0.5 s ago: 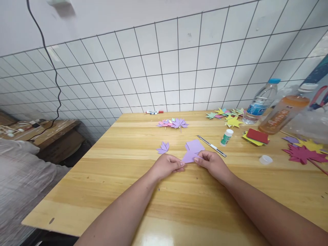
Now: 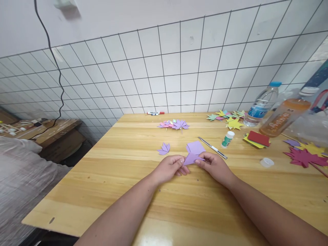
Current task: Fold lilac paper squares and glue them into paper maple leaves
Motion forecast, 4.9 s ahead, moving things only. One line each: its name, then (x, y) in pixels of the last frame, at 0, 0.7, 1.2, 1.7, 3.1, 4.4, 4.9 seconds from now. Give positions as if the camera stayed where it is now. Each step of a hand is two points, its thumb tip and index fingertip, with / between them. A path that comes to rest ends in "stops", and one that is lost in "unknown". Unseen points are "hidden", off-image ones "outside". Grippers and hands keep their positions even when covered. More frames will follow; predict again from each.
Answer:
folded lilac paper piece: (191, 159) (188, 157) (190, 158) (191, 158) (192, 158) (191, 159) (197, 152)
left hand: (187, 158)/(189, 167) (188, 161)/(188, 159) (192, 165)/(191, 163) (192, 167)/(191, 170) (194, 166)/(194, 166) (188, 165)/(187, 171) (185, 157)/(184, 160)
right hand: (196, 160)/(198, 163) (197, 167)/(190, 158) (193, 164)/(193, 165) (193, 161)/(195, 163) (193, 161)/(195, 144) (192, 161)/(191, 162) (198, 154)/(198, 157)

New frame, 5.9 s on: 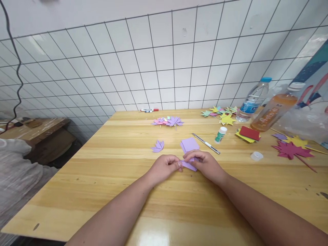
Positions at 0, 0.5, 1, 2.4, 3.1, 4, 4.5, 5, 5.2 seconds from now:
folded lilac paper piece: (189, 165) (188, 165) (188, 166) (187, 165) (188, 166) (188, 169) (187, 169) (186, 165) (184, 151)
left hand: (183, 163)/(183, 169) (182, 163)/(183, 169) (181, 161)/(182, 169) (182, 164)/(182, 169) (182, 162)/(182, 168) (182, 165)/(181, 170) (181, 164)/(182, 167) (181, 165)/(182, 169) (178, 157)/(180, 159)
right hand: (189, 160)/(186, 162) (192, 163)/(187, 166) (192, 163)/(188, 166) (188, 162)/(187, 165) (188, 162)/(186, 164) (185, 162)/(184, 167) (185, 162)/(184, 166) (188, 159)/(186, 160) (188, 157)/(188, 141)

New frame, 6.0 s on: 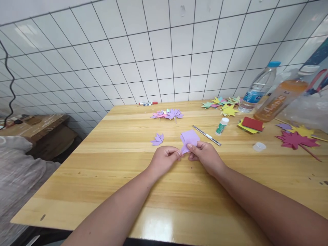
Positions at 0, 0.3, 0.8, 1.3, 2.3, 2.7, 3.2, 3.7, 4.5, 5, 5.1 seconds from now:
folded lilac paper piece: (188, 146) (185, 144) (188, 145) (189, 146) (189, 155) (185, 146) (182, 150) (184, 159) (185, 161) stops
left hand: (182, 152)/(183, 158) (180, 151)/(182, 155) (181, 150)/(182, 156) (182, 152)/(182, 158) (182, 159)/(182, 164) (181, 153)/(180, 158) (181, 155)/(178, 161) (182, 155)/(182, 153) (184, 156)/(183, 153) (184, 152)/(182, 162) (183, 153)/(181, 161)
right hand: (186, 145)/(188, 151) (186, 146)/(185, 145) (184, 150)/(185, 151) (185, 150)/(185, 152) (187, 147)/(185, 153) (183, 154)/(182, 152) (186, 148)/(187, 157) (185, 154)/(185, 153) (187, 154)/(188, 153) (187, 155)/(185, 152) (187, 154)/(185, 150)

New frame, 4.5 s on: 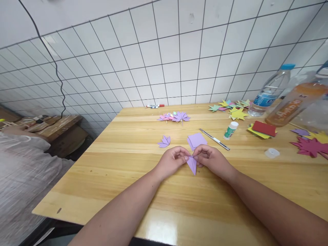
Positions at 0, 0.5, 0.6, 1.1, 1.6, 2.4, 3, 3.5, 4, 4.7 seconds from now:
left hand: (191, 158)/(190, 156) (191, 155)/(189, 165) (190, 155)/(188, 164) (191, 160)/(190, 163) (192, 161)/(191, 165) (191, 160)/(192, 162) (190, 159)/(190, 165) (192, 160)/(192, 159) (189, 155)/(188, 159) (190, 159)/(190, 163)

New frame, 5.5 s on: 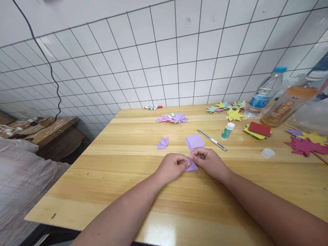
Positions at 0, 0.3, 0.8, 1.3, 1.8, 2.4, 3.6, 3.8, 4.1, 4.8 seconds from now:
folded lilac paper piece: (191, 165) (188, 161) (186, 161) (185, 156) (188, 153) (187, 153) (189, 160) (189, 159) stops
left hand: (191, 162)/(189, 169) (188, 157)/(187, 161) (185, 152)/(184, 156) (183, 149)/(181, 152) (188, 159)/(188, 153) (182, 149)/(184, 153) (187, 159)/(187, 165) (187, 159)/(186, 165) (187, 159)/(186, 154) (187, 160)/(189, 159)
right hand: (190, 157)/(191, 160) (191, 157)/(191, 161) (190, 157)/(194, 161) (189, 163)/(188, 144) (196, 154)/(195, 153) (196, 156)/(189, 157) (194, 160)/(187, 146) (196, 159)/(188, 146) (200, 157)/(189, 146) (195, 150)/(191, 152)

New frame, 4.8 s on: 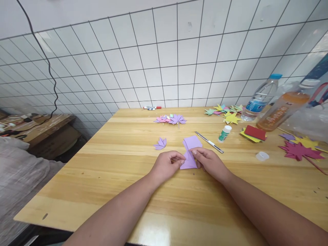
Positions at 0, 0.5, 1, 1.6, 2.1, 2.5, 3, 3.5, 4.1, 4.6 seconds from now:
folded lilac paper piece: (189, 161) (189, 162) (186, 156) (184, 158) (190, 164) (190, 167) (188, 169) (187, 170) (188, 169) (189, 172)
left hand: (184, 161)/(186, 161) (186, 169)/(189, 157) (186, 161)/(185, 161) (185, 157)/(185, 162) (187, 163)/(188, 170) (188, 163)/(190, 167) (188, 163)/(188, 169) (187, 162)/(187, 170) (184, 162)/(184, 170) (184, 164)/(185, 172)
right hand: (193, 152)/(188, 154) (190, 158)/(192, 160) (189, 161)/(192, 165) (189, 161)/(191, 165) (189, 160)/(188, 161) (191, 161)/(187, 162) (193, 163)/(186, 166) (192, 164)/(186, 168) (188, 162)/(189, 167) (188, 165)/(191, 168)

